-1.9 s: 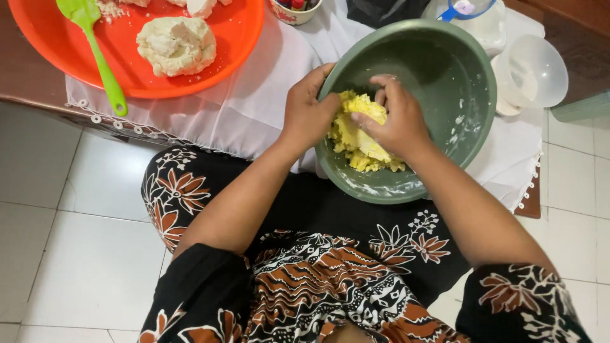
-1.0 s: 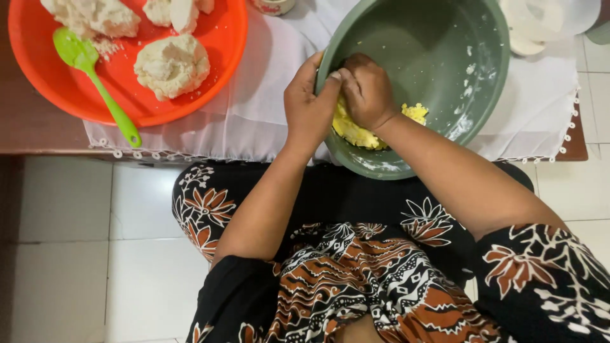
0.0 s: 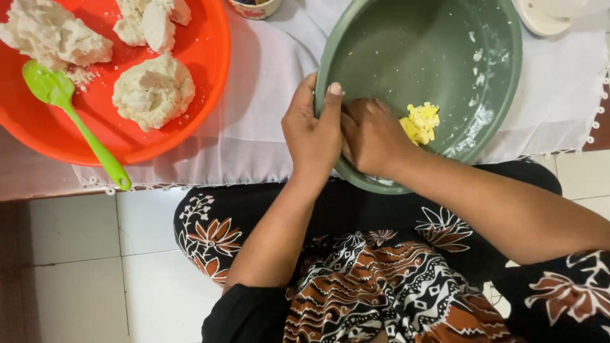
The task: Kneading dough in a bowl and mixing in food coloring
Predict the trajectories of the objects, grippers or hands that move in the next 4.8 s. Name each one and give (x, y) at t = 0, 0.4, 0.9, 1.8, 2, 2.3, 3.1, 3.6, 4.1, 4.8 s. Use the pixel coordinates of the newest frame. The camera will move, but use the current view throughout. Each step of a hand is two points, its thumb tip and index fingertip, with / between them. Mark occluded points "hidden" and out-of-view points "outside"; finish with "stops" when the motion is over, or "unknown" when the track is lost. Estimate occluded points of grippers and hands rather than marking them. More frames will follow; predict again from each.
green plastic bowl: (419, 84) (402, 68) (427, 109) (412, 106) (423, 107) (424, 99) (442, 95) (441, 94) (422, 82) (402, 71)
yellow dough: (412, 127) (393, 114) (381, 146) (381, 160) (382, 142) (395, 144) (392, 139) (389, 135) (368, 131) (387, 130)
left hand: (336, 83)/(326, 66) (324, 78)/(309, 61) (330, 106)/(329, 76) (336, 100)/(331, 73) (340, 111)/(336, 84) (338, 86)/(337, 65) (368, 120)/(346, 77) (358, 112)/(339, 88) (345, 91)/(341, 72) (336, 81)/(334, 63)
right hand: (337, 133)/(340, 123) (324, 101)/(345, 108) (344, 124)/(347, 104) (341, 94)/(345, 105) (348, 69)/(362, 90) (401, 120)/(372, 106) (394, 142)/(392, 110) (387, 138)/(390, 103) (362, 108)/(366, 101) (346, 80)/(363, 89)

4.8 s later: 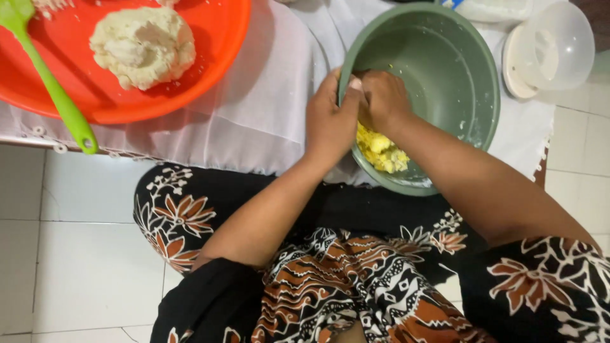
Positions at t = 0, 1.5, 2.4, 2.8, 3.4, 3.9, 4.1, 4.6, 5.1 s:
green plastic bowl: (419, 98) (421, 101) (424, 104) (422, 112) (423, 107) (415, 108) (415, 101) (423, 105) (412, 106)
yellow dough: (379, 147) (384, 139) (378, 145) (377, 147) (381, 154) (370, 159) (390, 138) (380, 157) (426, 160)
left hand: (354, 90)/(355, 70) (352, 73)/(349, 59) (351, 88)/(337, 59) (352, 87)/(347, 62) (355, 92)/(348, 62) (344, 89)/(338, 61) (350, 80)/(340, 56) (352, 86)/(340, 60) (334, 85)/(318, 62)
right hand: (353, 88)/(366, 101) (371, 104)/(381, 96) (357, 91)/(362, 98) (369, 101)/(366, 118) (351, 91)/(353, 98) (360, 146)/(373, 148) (345, 140)/(360, 135) (348, 134)/(357, 119) (442, 105)/(447, 105)

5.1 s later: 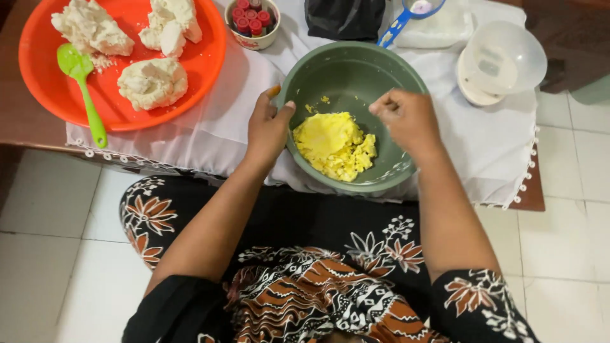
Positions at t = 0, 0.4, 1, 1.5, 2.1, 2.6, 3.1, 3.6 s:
left hand: (286, 104)/(276, 91) (296, 129)/(288, 100) (291, 89)/(277, 62) (372, 124)/(369, 107) (359, 110)/(353, 117) (382, 122)/(360, 116) (414, 142)/(381, 103) (393, 154)/(381, 97)
right hand: (375, 112)/(379, 111) (387, 123)/(375, 111) (420, 82)/(396, 84) (457, 83)/(408, 67) (445, 94)/(401, 63) (449, 90)/(401, 63) (430, 80)/(405, 64) (424, 82)/(398, 68)

